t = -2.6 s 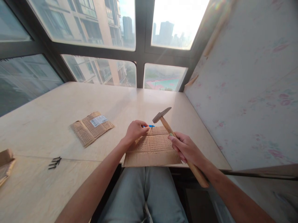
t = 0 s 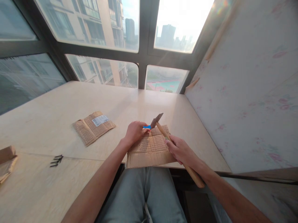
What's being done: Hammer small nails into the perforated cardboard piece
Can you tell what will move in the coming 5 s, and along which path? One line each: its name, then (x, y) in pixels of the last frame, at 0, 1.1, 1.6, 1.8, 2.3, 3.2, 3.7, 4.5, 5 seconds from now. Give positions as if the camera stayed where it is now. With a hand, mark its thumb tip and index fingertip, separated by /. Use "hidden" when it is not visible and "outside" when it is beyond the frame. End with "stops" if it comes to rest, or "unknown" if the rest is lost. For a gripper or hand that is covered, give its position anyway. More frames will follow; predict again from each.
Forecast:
wooden-handled hammer: (171, 141) (171, 136) (173, 134) (174, 134) (174, 131) (173, 131) (170, 128) (171, 131) (170, 132)
perforated cardboard piece: (150, 146) (150, 140) (150, 135) stops
small black nail: (150, 131) (150, 123) stops
left hand: (149, 129)/(148, 127) (139, 121)/(134, 128) (141, 116)/(137, 123) (140, 118)/(135, 125) (142, 119)/(138, 115) (151, 122)/(151, 123) (150, 122)/(151, 123) (142, 118)/(145, 114) (139, 119)/(141, 112)
right hand: (165, 140)/(169, 146) (165, 135)/(170, 141) (166, 133)/(172, 139) (166, 132)/(172, 138) (168, 130)/(172, 136) (167, 130)/(172, 137) (165, 129)/(169, 135) (165, 130)/(170, 137) (164, 132)/(170, 139)

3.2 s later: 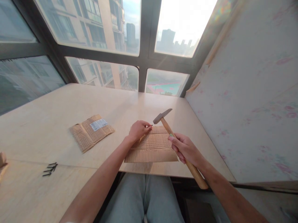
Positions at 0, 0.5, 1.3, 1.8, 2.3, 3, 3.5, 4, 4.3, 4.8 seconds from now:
small black nail: hidden hidden hidden hidden hidden (141, 122) (146, 124) (150, 126) stops
left hand: (151, 127)/(151, 128) (151, 127)/(151, 128) (143, 123)/(146, 119) (139, 124)/(141, 117) (138, 117)/(139, 115) (146, 119)/(145, 120) (147, 124)/(150, 123) (149, 125)/(152, 124) (149, 125)/(153, 125) (149, 125)/(154, 126)

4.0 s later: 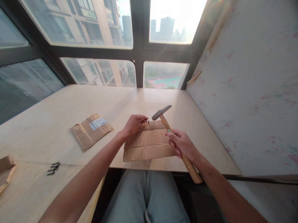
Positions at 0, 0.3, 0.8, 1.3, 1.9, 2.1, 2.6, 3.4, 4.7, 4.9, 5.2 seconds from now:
wooden-handled hammer: (173, 134) (173, 134) (172, 134) (169, 133) (166, 134) (166, 133) (165, 132) (164, 135) (168, 137) (179, 153) (176, 170)
left hand: (147, 121)/(150, 120) (146, 121)/(150, 120) (146, 122)/(151, 122) (146, 122)/(149, 117) (146, 123)/(146, 116) (145, 123)/(147, 116) (146, 124)/(148, 116) (148, 129)/(143, 126) (135, 126)/(132, 119) (85, 150)/(83, 144) (50, 180)/(48, 174)
right hand: (166, 133)/(169, 138) (166, 133)/(169, 138) (165, 133)/(169, 139) (164, 132)/(169, 139) (161, 133)/(165, 139) (161, 133)/(166, 139) (161, 133)/(166, 139) (160, 135)/(163, 141) (162, 137)/(167, 144) (172, 154)/(174, 157) (168, 178)/(167, 172)

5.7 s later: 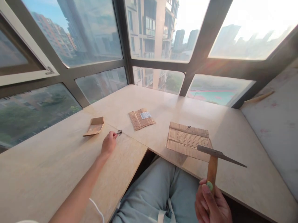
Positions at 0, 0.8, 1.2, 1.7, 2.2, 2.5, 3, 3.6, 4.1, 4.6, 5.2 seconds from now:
wooden-handled hammer: (211, 185) (218, 182) (217, 180) (216, 178) (214, 177) (214, 177) (224, 148) (207, 139) stops
small black nail: (115, 135) hidden hidden (187, 125) stops
left hand: (118, 135)/(117, 136) (185, 119)/(185, 118) (186, 121)/(186, 121) (188, 124)/(189, 120) (188, 123)/(189, 124) (188, 124)/(188, 124) (188, 125)/(188, 122) (187, 125)/(186, 122) (186, 125)/(187, 119) stops
right hand: (203, 185)/(199, 183) (212, 183)/(204, 182) unknown

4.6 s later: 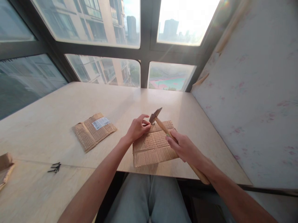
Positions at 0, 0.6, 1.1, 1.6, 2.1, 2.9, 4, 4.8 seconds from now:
wooden-handled hammer: (171, 137) (171, 138) (178, 135) (190, 137) (201, 151) hidden (198, 153) (190, 146)
left hand: (150, 126)/(150, 118) (151, 126)/(150, 117) (145, 130)/(139, 121) (142, 143)/(135, 133) (59, 177)/(60, 168) (43, 176)/(49, 177) (150, 122)/(150, 122) (153, 124)/(153, 124)
right hand: (167, 137)/(172, 143) (166, 137)/(171, 143) (172, 135)/(178, 143) (181, 136)/(182, 136) (192, 154)/(191, 158) unknown

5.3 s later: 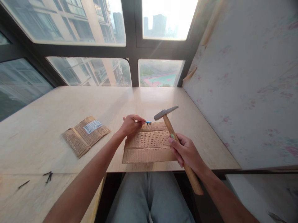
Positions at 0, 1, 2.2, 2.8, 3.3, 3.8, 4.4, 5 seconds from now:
wooden-handled hammer: (176, 139) (170, 136) (168, 135) (168, 135) (168, 135) (171, 133) (163, 135) (164, 134)
left hand: (145, 122)/(146, 122) (146, 123)/(146, 123) (140, 124)/(145, 126) (140, 124)/(145, 127) (139, 126)/(145, 127) (140, 126)/(145, 127) (143, 126)/(145, 126) (143, 126)/(145, 127)
right hand: (169, 138)/(173, 145) (163, 134)/(168, 141) (162, 134)/(163, 140) (162, 134)/(164, 139) (162, 134)/(164, 140) (164, 133)/(165, 138) (156, 136)/(158, 142) (158, 136)/(159, 141)

